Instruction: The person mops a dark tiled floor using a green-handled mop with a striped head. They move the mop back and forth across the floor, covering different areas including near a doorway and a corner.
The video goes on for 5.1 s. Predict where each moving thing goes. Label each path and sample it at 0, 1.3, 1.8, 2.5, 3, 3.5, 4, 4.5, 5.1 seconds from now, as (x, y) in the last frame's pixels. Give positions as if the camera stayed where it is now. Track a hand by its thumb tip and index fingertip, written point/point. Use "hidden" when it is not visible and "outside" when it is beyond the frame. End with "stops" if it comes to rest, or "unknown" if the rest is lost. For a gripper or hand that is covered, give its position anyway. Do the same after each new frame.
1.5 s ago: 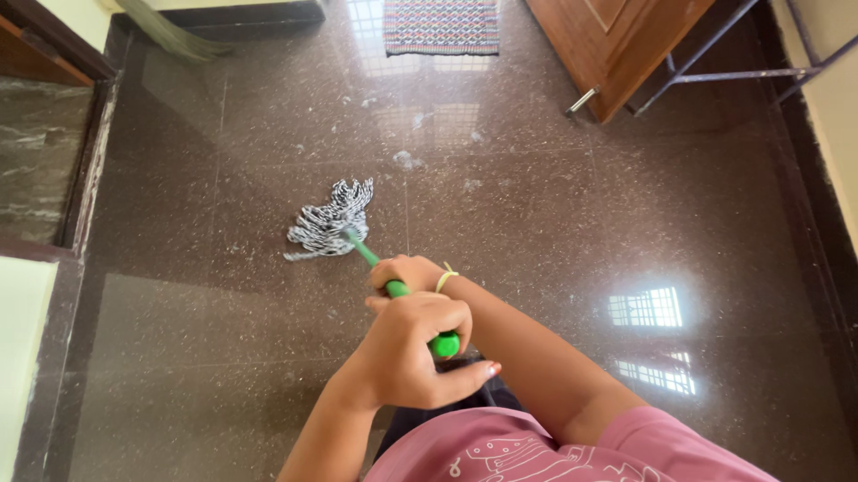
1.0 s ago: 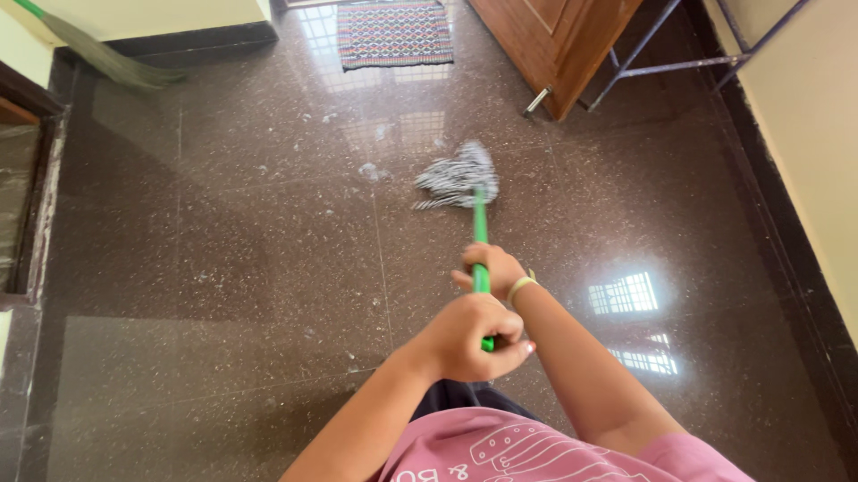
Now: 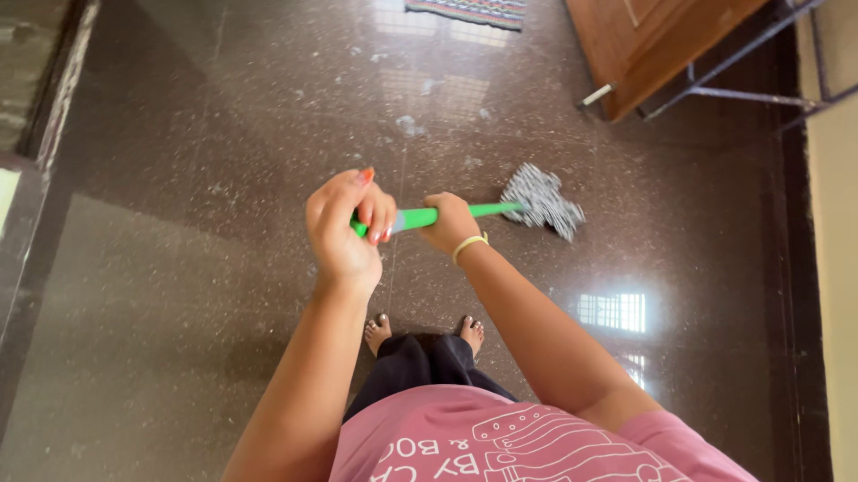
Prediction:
green-handled mop with striped head: (496, 208) (443, 185) (583, 241) (396, 191) (224, 231) (345, 276) (571, 293) (566, 295) (308, 273)
left hand: (360, 175)/(354, 220) (517, 297)/(494, 310) (557, 314)/(527, 323) (360, 291)/(331, 319) (305, 328)/(270, 350) (509, 401)/(473, 401) (619, 468)/(592, 468) (572, 387)/(559, 393) (264, 367)/(243, 408)
right hand: (421, 222)/(429, 216) (441, 242)/(443, 241) (517, 270)/(529, 271) (347, 244)/(360, 240) (253, 290)/(260, 277) (368, 308)/(377, 289) (535, 329)/(547, 334) (517, 297)/(521, 303) (279, 325)/(280, 303)

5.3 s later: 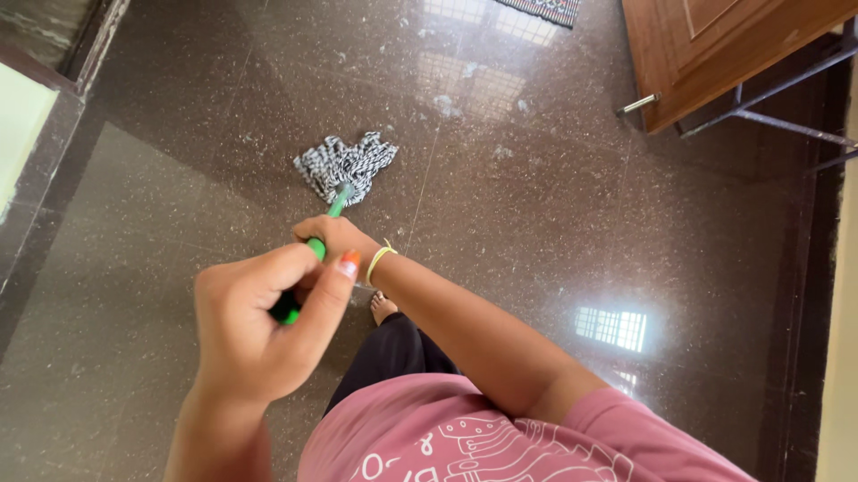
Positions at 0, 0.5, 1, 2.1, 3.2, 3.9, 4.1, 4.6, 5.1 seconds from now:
green-handled mop with striped head: (339, 202) (468, 219) (614, 286) (328, 208) (621, 280) (646, 316) (575, 244) (361, 208) (412, 233)
left hand: (345, 259)/(318, 294) (576, 319)/(535, 327) (600, 379)/(561, 379) (433, 311)/(391, 340) (663, 453)/(617, 451) (677, 404)/(629, 394) (623, 383)/(584, 383) (510, 330)/(484, 345) (586, 418)/(537, 396)
right hand: (307, 266)/(308, 244) (446, 251)/(452, 231) (563, 288)/(562, 299) (319, 274)/(331, 269) (557, 314)/(569, 318) (597, 304)/(586, 316) (522, 268)/(538, 263) (365, 268)/(374, 259) (418, 278)/(426, 275)

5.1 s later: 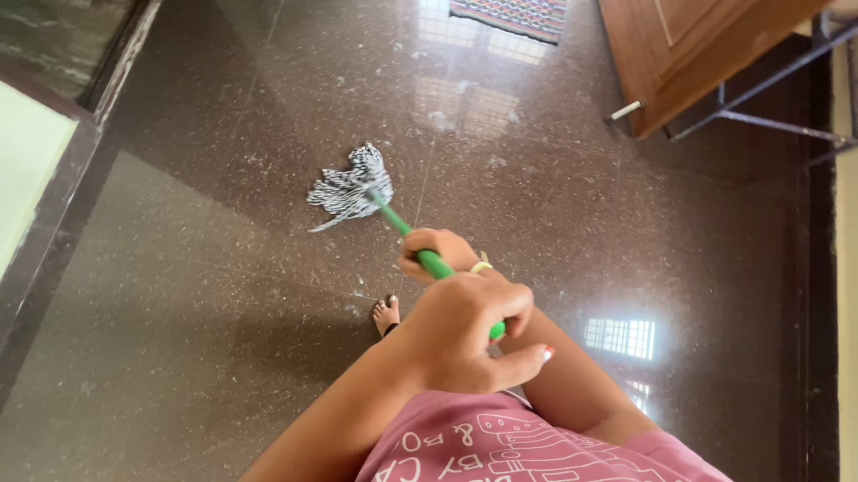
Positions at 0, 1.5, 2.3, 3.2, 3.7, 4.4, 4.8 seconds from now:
green-handled mop with striped head: (390, 214) (494, 324) (236, 379) (547, 378) (514, 378) (222, 388) (204, 432)
left hand: (540, 354)/(498, 341) (431, 444)/(377, 435) outside outside outside/(408, 465) outside outside
right hand: (404, 266)/(411, 263) (429, 330)/(444, 337) (258, 414)/(275, 406) (506, 406)/(517, 411) (471, 368)/(477, 365) (269, 426)/(282, 423) (265, 459)/(279, 455)

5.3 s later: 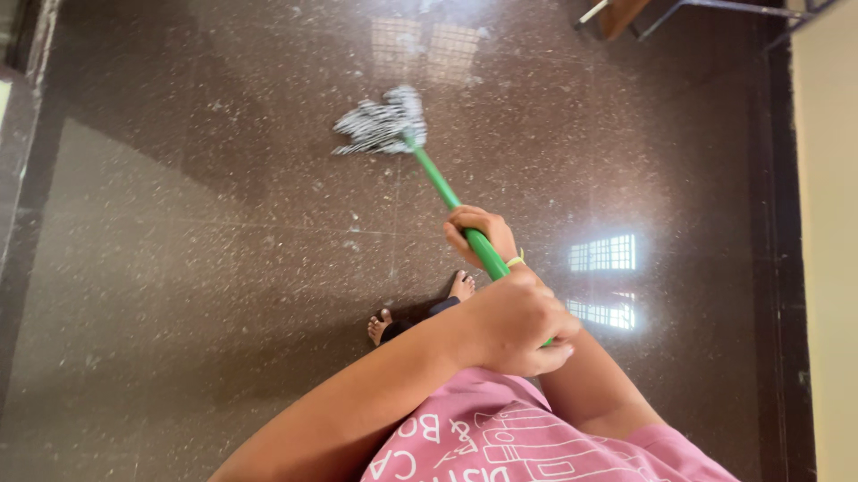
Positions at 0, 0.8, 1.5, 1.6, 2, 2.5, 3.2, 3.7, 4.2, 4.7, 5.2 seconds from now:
green-handled mop with striped head: (434, 174) (593, 234) (381, 187) (356, 193) (298, 242) (484, 218) (576, 192) (445, 67) (322, 86) (442, 44) (582, 122)
left hand: (566, 353)/(542, 344) (571, 310)/(529, 299) (442, 329)/(385, 344) (423, 337)/(364, 354) (397, 401)/(328, 419) (523, 400)/(471, 381) (583, 210)/(532, 218) (482, 182)/(443, 195) (431, 209)/(404, 221) (511, 180)/(486, 185) (563, 228)/(521, 219)
right hand: (447, 228)/(452, 231) (535, 246)/(547, 256) (359, 251)/(370, 243) (341, 258)/(350, 249) (299, 292)/(317, 285) (454, 265)/(473, 270) (537, 205)/(533, 219) (415, 165)/(419, 162) (350, 199)/(350, 197) (446, 148)/(448, 142) (530, 193)/(540, 194)

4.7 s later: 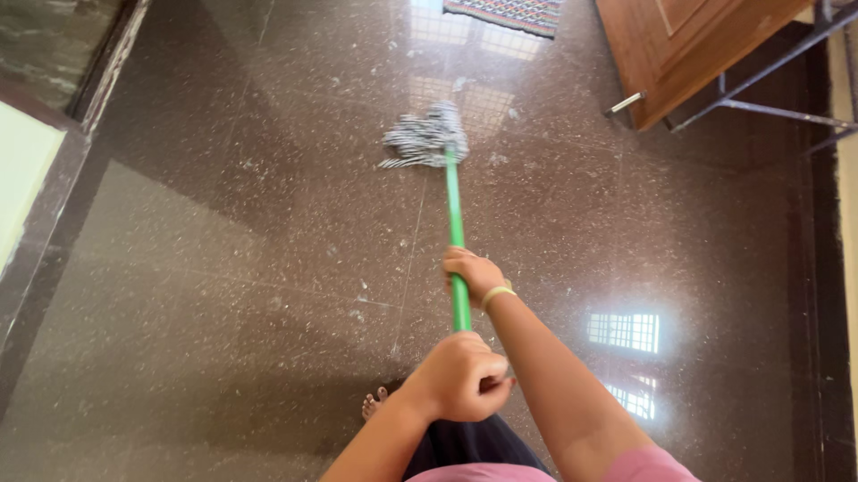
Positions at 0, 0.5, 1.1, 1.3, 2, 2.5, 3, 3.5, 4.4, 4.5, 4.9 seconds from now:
green-handled mop with striped head: (453, 199) (596, 290) (476, 255) (399, 256) (409, 318) (591, 434) (545, 431) (300, 385) (421, 353) (475, 348) (593, 424)
left hand: (505, 385)/(477, 390) (561, 450)/(515, 424) (439, 421)/(393, 424) (390, 468)/(340, 480) outside outside outside outside outside outside outside
right hand: (451, 282)/(454, 278) (538, 337)/(548, 342) (434, 314)/(440, 313) (378, 336)/(379, 335) (375, 373)/(384, 369) (517, 432)/(529, 437) (482, 416)/(490, 421) (299, 428)/(310, 427) (410, 386)/(424, 389) (453, 383)/(468, 391) (528, 430)/(540, 442)

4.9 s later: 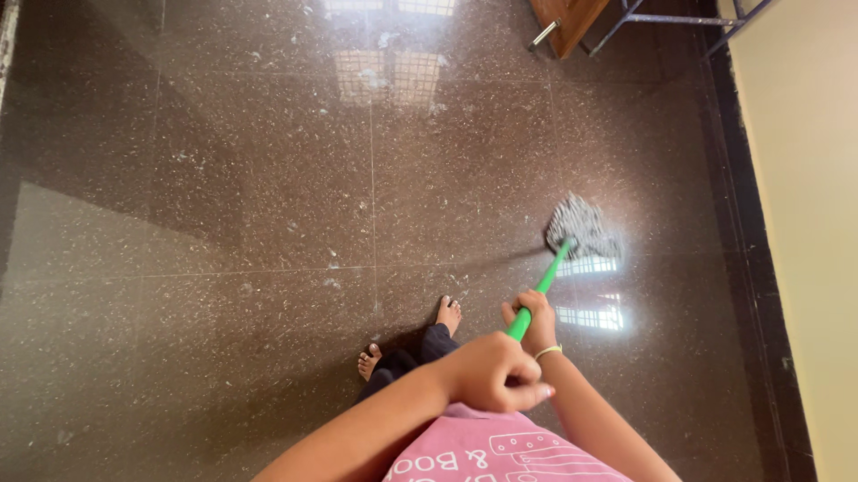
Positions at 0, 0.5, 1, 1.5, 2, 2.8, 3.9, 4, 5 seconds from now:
green-handled mop with striped head: (555, 268) (495, 242) (285, 303) (286, 354) (515, 328) (581, 372) (358, 373) (383, 367) (615, 421)
left hand: (540, 395)/(503, 397) (508, 368)/(466, 377) outside outside outside outside outside outside outside
right hand: (506, 307)/(518, 313) (457, 278)/(468, 282) (298, 352)/(309, 343) (327, 399)/(331, 390) (491, 363)/(498, 364) (498, 357)/(502, 349) (364, 416)/(384, 407) (385, 407)/(404, 400) (537, 402)/(547, 408)

